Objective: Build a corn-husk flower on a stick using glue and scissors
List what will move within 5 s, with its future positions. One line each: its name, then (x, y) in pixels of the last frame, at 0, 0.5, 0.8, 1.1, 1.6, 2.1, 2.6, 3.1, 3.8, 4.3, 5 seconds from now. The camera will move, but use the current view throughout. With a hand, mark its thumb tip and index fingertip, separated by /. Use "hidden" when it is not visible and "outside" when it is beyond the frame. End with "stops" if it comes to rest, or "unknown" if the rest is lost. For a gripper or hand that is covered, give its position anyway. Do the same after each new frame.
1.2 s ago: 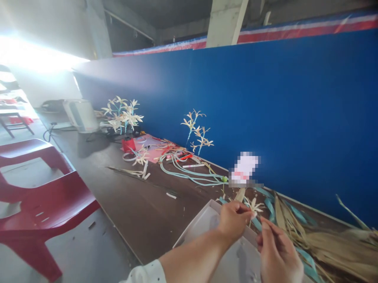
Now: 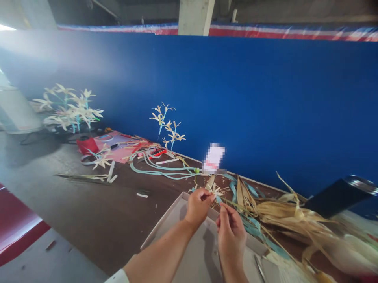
small corn-husk flower: (215, 191) (219, 194) (218, 192) (218, 191) (219, 192) (220, 191) (224, 193) (219, 193) stops
left hand: (214, 195)/(212, 198) (217, 198)/(215, 200) (218, 197)/(214, 198) (218, 196)/(214, 197) (221, 200)/(217, 199) (222, 202)/(220, 197) (221, 201)/(220, 195) (221, 200)/(219, 204) (220, 201)/(220, 203) (223, 203)/(220, 197) (219, 199)/(219, 202)
right hand: (224, 207)/(222, 204) (223, 205)/(221, 203) (224, 205)/(222, 201) (216, 206)/(217, 201) (214, 205)/(215, 204) (217, 205)/(218, 204) (220, 205)/(221, 203) (216, 205)/(217, 203) stops

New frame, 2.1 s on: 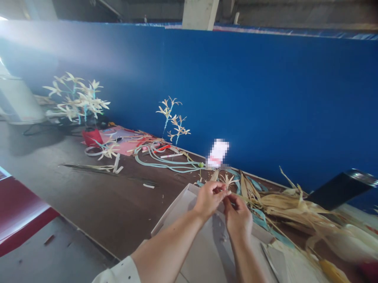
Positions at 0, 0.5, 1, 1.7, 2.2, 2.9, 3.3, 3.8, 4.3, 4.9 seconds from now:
small corn-husk flower: (227, 182) (232, 184) (227, 184) (227, 185) (229, 185) (228, 185) (229, 186) (231, 185) (229, 176) (176, 153)
left hand: (230, 192)/(227, 188) (229, 190)/(227, 186) (229, 189)/(227, 193) (228, 190)/(228, 193) (231, 193)/(228, 188) (227, 189)/(227, 192) (227, 190)/(229, 192) (228, 191)/(231, 191) (224, 183)/(225, 183) (174, 159)/(172, 160)
right hand: (225, 194)/(225, 195) (228, 195)/(227, 194) (224, 195)/(223, 194) (223, 195)/(223, 195) (226, 195)/(224, 197) (223, 195)/(222, 196) (223, 195)/(223, 195) (225, 196)/(225, 194) (224, 195)/(230, 189) (224, 195)/(224, 191)

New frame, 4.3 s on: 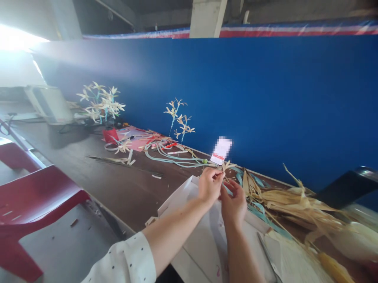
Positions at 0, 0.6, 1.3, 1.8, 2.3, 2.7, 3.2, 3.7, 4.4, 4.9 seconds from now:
small corn-husk flower: (226, 167) (180, 148) (162, 150) (161, 147) (164, 151) (166, 154) (170, 158) stops
left hand: (223, 174)/(224, 175) (179, 154)/(178, 155) (168, 161)/(167, 163) (167, 159)/(164, 159) (173, 158)/(174, 160) (182, 159)/(180, 161) (208, 168)/(209, 168) (229, 187)/(230, 187) (231, 190)/(231, 190) (225, 191)/(226, 189)
right hand: (222, 184)/(230, 181) (223, 185)/(224, 183) (221, 185)/(222, 183) (222, 185)/(222, 183) (228, 184)/(230, 182) (232, 183)/(234, 182) (255, 188)/(262, 190) (230, 185)/(231, 184) (237, 183)/(235, 182) (236, 185)/(234, 181)

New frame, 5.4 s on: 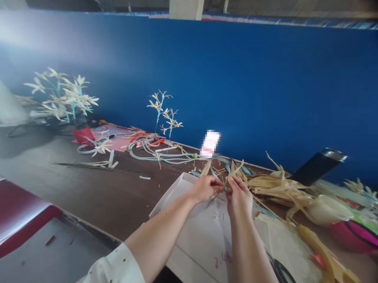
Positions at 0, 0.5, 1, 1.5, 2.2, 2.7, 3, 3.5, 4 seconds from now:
narrow corn-husk strip: (227, 182) (225, 185) (220, 184) (218, 182) (216, 179) stops
left hand: (224, 189)/(223, 188) (227, 189)/(223, 189) (222, 185)/(218, 187) (220, 184)/(217, 186) (217, 177)/(216, 178) (215, 178)/(215, 179) (214, 179)/(215, 181) (213, 181)/(214, 183) (212, 181)/(214, 184)
right hand: (229, 176)/(231, 176) (228, 175)/(229, 176) (222, 175)/(223, 175) (220, 177)/(222, 175) (217, 178)/(218, 174) (218, 178)/(218, 177) (218, 179)/(218, 180) stops

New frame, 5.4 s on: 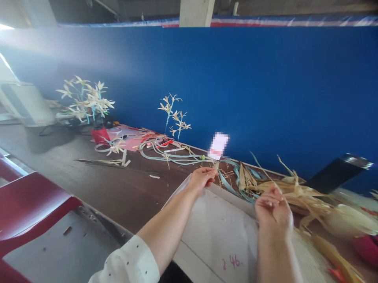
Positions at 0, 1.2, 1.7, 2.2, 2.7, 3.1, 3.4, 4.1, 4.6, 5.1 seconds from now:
black-handled scissors: (278, 266) (278, 266) (278, 266) (278, 266) (278, 266) (278, 266) (278, 266) (283, 271) (255, 211) (230, 189)
narrow corn-husk strip: (216, 168) (225, 194) (221, 182) (225, 179) (227, 186) (226, 186) (221, 182) (221, 183) (220, 177) (215, 166)
left hand: (218, 170)/(216, 172) (230, 195)/(231, 193) (225, 180)/(222, 182) (227, 180)/(224, 184) (230, 187)/(228, 189) (227, 186)/(226, 189) (224, 183)/(223, 188) (223, 182)/(222, 188) (222, 179)/(222, 182) (214, 170)/(216, 173)
right hand: (276, 190)/(280, 187) (237, 178)/(238, 180) (246, 179)/(248, 179) (241, 178)/(241, 180) (241, 178)/(241, 180) (243, 180)/(246, 178) (295, 182)/(304, 175) outside/(287, 275) (255, 219)/(251, 208) (225, 193)/(227, 185)

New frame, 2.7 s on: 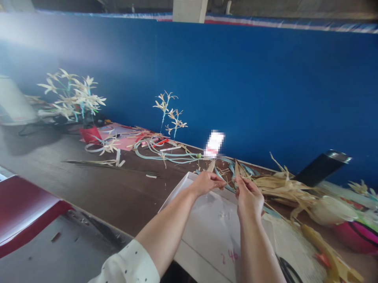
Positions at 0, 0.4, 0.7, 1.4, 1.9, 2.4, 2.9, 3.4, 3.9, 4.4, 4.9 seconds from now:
black-handled scissors: (283, 264) (283, 264) (283, 264) (276, 260) (252, 206) (227, 186) (227, 189) (228, 189) (234, 189) (238, 187) (232, 188)
narrow corn-husk strip: (224, 183) (223, 183) (218, 180) (218, 180) (217, 175) (213, 164) (217, 171) (215, 171) (212, 166) (209, 162) (214, 168)
left hand: (227, 184)/(225, 186) (224, 184)/(223, 186) (221, 180)/(220, 185) (221, 180)/(220, 185) (219, 177)/(219, 179) (211, 168)/(213, 171) (215, 172)/(215, 175) (214, 174)/(214, 178) (210, 162)/(213, 169) (209, 162)/(208, 159) (214, 170)/(216, 171)
right hand: (238, 175)/(237, 177) (240, 177)/(242, 175) (290, 177)/(298, 170) (291, 282)/(280, 263) (252, 213)/(248, 204) (223, 190)/(224, 182) (224, 194)/(224, 185) (225, 195)/(224, 187) (230, 191)/(230, 183) (232, 187)/(233, 181) (228, 189)/(227, 183)

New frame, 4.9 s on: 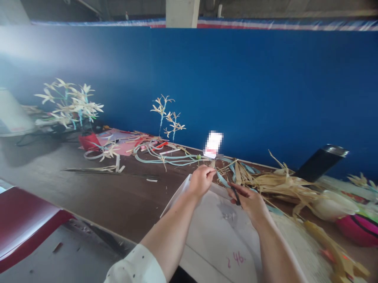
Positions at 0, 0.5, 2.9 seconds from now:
black-handled scissors: (233, 188) (239, 186) (281, 230)
right hand: (229, 189)/(228, 183) (234, 185)/(235, 180) (264, 198)/(266, 200)

